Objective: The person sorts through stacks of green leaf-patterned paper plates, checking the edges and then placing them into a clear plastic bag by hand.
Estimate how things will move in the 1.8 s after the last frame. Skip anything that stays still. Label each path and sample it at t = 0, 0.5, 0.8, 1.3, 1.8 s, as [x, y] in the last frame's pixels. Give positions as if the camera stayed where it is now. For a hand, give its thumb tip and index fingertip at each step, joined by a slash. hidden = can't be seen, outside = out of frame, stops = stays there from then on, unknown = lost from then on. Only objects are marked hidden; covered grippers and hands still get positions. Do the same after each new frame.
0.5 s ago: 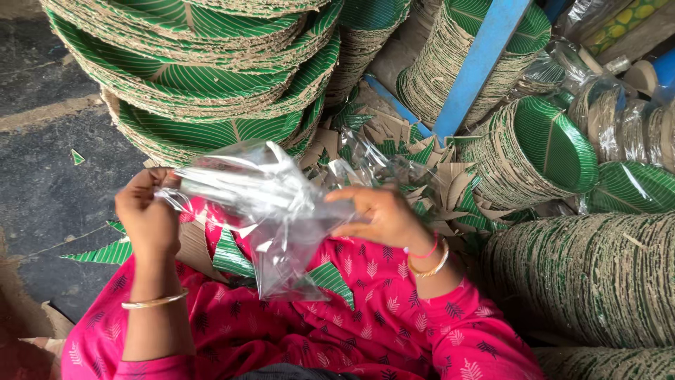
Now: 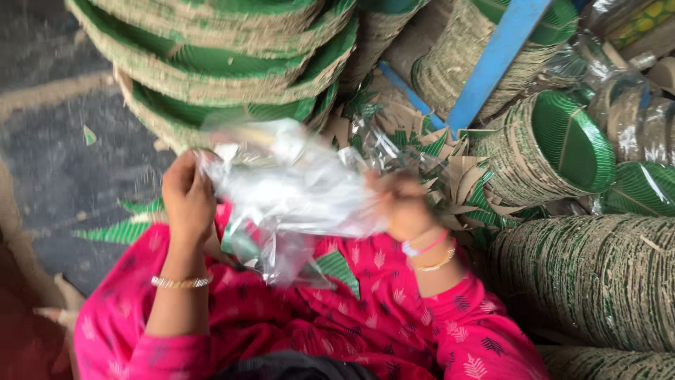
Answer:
clear plastic bag: [290, 192] [321, 168] [293, 185] [263, 194] [223, 200]
left hand: [203, 158]/[212, 162] [268, 186]/[271, 173] [300, 226]/[308, 203] [348, 261]/[352, 247] [149, 175]/[53, 173]
right hand: [385, 201]/[375, 197] [462, 136]/[468, 127] [345, 219]/[349, 180] [319, 183]/[315, 192] [298, 251]/[296, 218]

